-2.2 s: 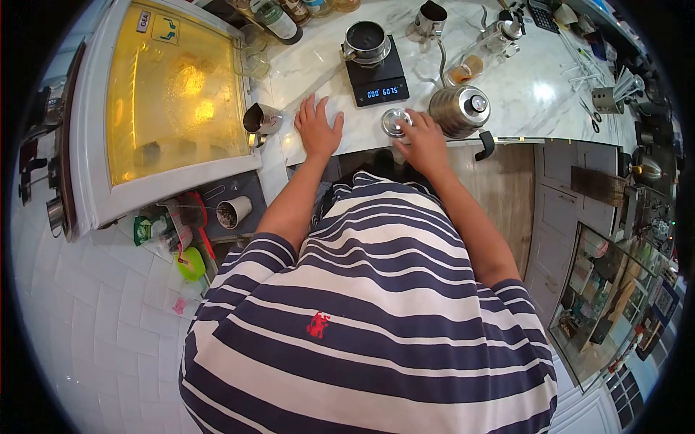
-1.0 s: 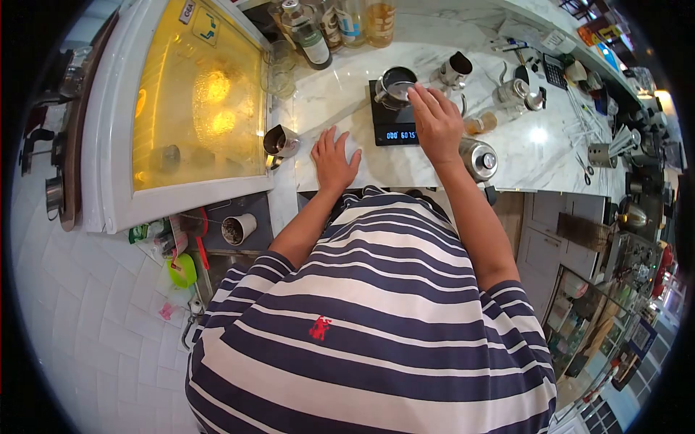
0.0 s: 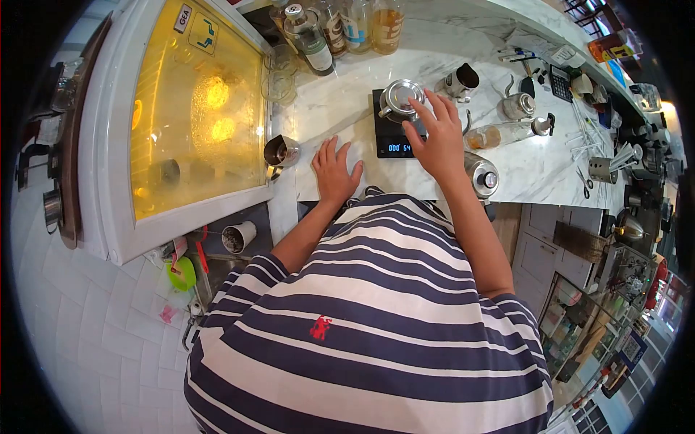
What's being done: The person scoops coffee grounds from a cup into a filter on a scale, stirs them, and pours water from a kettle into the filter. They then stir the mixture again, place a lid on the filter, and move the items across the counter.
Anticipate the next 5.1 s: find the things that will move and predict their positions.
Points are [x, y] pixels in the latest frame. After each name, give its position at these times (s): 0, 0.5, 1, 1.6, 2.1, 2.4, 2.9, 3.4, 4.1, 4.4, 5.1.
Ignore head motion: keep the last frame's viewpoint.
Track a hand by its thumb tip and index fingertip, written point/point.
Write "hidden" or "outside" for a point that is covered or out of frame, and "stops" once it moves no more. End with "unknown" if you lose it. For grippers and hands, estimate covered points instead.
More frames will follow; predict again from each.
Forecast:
small steel gooseneck pot: [519, 105] [519, 105] [519, 105] [519, 105] [519, 105] [519, 105] [519, 105] [520, 113] [527, 229] [431, 291] [293, 319]
right hand: [408, 125]/[410, 100] [402, 118]/[396, 77] [400, 118]/[398, 73] [425, 159]/[437, 123] [511, 222]/[518, 203] [520, 219]/[521, 204] [522, 144]/[529, 137] [518, 121]/[513, 128] [535, 242]/[530, 243] [448, 296]/[449, 293] [305, 321]/[315, 314]

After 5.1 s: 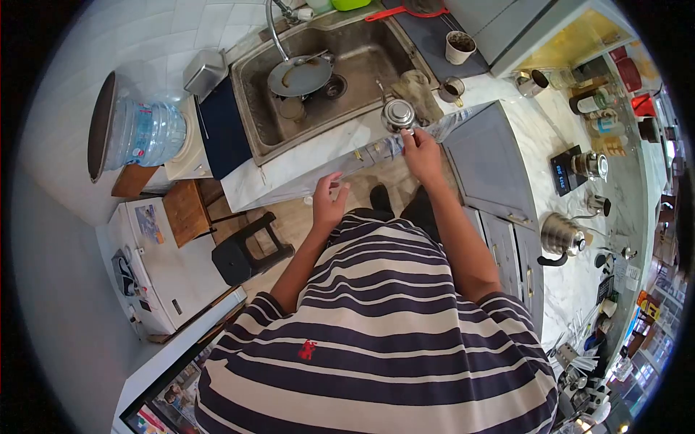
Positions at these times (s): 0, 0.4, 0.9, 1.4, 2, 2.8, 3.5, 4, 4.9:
large steel gooseneck kettle with black handle: [563, 235] [563, 235] [563, 235] [563, 235] [562, 238] [557, 241] [556, 165] [549, 134] [545, 132]
left hand: [348, 185]/[340, 172] [340, 180]/[334, 168] [358, 177]/[353, 164] [451, 190]/[451, 176] [518, 207]/[520, 195] [526, 182]/[524, 171] [494, 144]/[491, 132] [489, 126]/[486, 117] [482, 133]/[480, 126]
right hand: [403, 130]/[408, 142] [393, 125]/[400, 136] [431, 156]/[435, 154] [543, 237]/[545, 237] [560, 253]/[553, 258] [565, 264]/[557, 277] [574, 193]/[566, 201] [562, 149]/[553, 154] [543, 138]/[534, 144]

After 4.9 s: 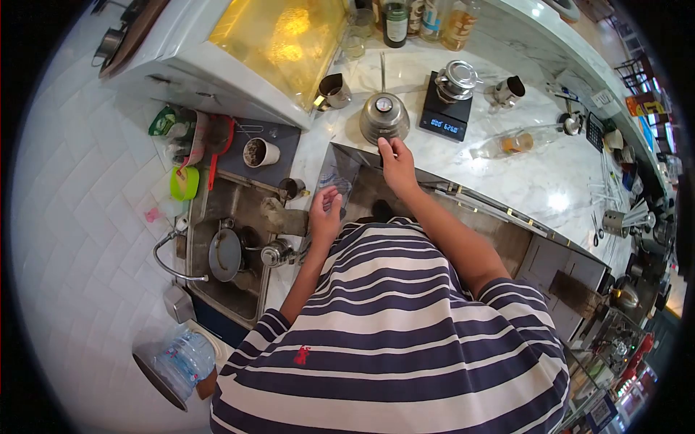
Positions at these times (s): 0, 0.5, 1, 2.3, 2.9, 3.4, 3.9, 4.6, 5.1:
clear glass bottle with metal pourer: [533, 137] [533, 137] [542, 136] [230, 282] [247, 212] [248, 212] [246, 218] [236, 224] [236, 224]
left hand: [338, 196]/[334, 188] [381, 201]/[375, 191] [445, 211]/[437, 201] [281, 317]/[270, 309] [272, 326]/[265, 320] [271, 324]/[267, 318] [272, 321]/[268, 316] [266, 303]/[257, 291] [368, 221]/[357, 203]
right hand: [379, 140]/[381, 151] [495, 159]/[498, 160] [537, 130]/[543, 121] [229, 279]/[220, 261] [244, 217]/[239, 206] [246, 218]/[244, 205] [244, 223]/[239, 205] [332, 225]/[331, 210] [458, 128]/[470, 115]

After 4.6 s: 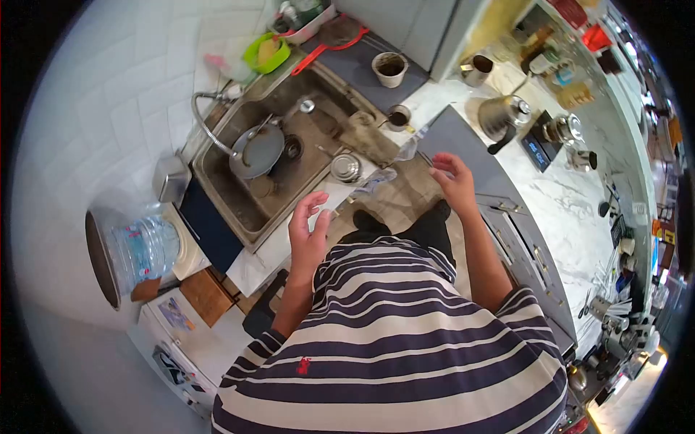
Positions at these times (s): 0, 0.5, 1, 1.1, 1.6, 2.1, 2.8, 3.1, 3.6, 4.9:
round metal filter lid: [571, 128] [571, 128] [572, 124] [572, 124] [592, 137] [556, 195] stops
long twisted metal bar spoon: [410, 33] hidden hidden hidden hidden hidden hidden hidden hidden [445, 47]
left hand: [327, 211]/[320, 193] [492, 181]/[486, 162] [530, 171]/[527, 154] [529, 167]/[526, 151] [544, 167]/[540, 150] [553, 181]/[549, 165] [553, 185]/[551, 169] [548, 183]/[548, 166] [494, 140]/[485, 123] [382, 94]/[374, 84]
right hand: [430, 171]/[435, 158] [565, 159]/[574, 157] [564, 132]/[576, 116] [566, 133]/[577, 116] [586, 140]/[598, 132] [551, 201]/[560, 192] [548, 202]/[559, 190] [556, 191]/[566, 179] [535, 121]/[539, 106] [429, 43]/[425, 49]

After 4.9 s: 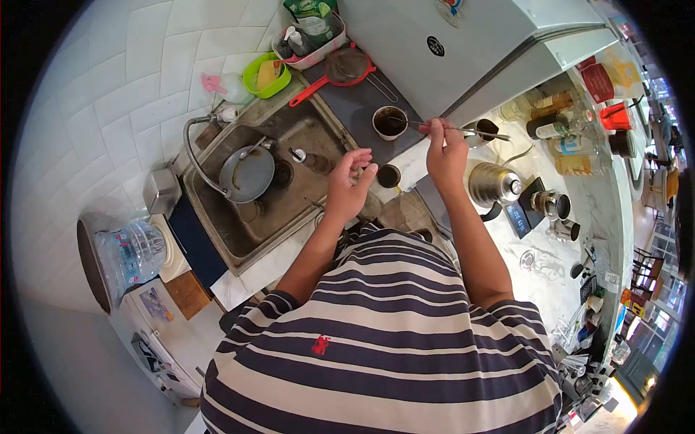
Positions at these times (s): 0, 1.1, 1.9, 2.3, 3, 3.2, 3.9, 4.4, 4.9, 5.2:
long twisted metal bar spoon: [451, 128] [585, 277] [575, 251] [575, 251] [574, 252] [573, 247] [574, 251] [574, 250] stops
left hand: [375, 167]/[369, 151] [532, 247]/[535, 229] [554, 224]/[555, 208] [554, 219]/[555, 204] [553, 222]/[554, 206] [553, 221]/[555, 205] [552, 224]/[553, 208] [554, 218]/[556, 204] [551, 205]/[557, 194] [550, 205]/[554, 196]
right hand: [434, 121]/[429, 123] [589, 269]/[584, 258] [574, 238]/[575, 234] [575, 238]/[576, 233] [575, 238]/[575, 235] [575, 235]/[574, 230] stops

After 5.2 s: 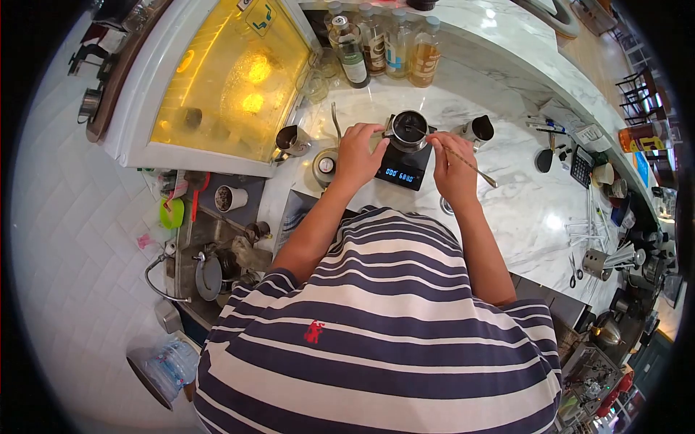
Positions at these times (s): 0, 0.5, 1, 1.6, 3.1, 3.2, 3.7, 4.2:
long twisted metal bar spoon: [452, 154] [456, 145] [453, 144] [446, 142] [444, 128] [450, 133] [445, 137] [451, 130]
left hand: [386, 142]/[382, 129] [385, 142]/[382, 129] [388, 136]/[382, 122] [384, 146]/[381, 131] [381, 153]/[387, 133] stops

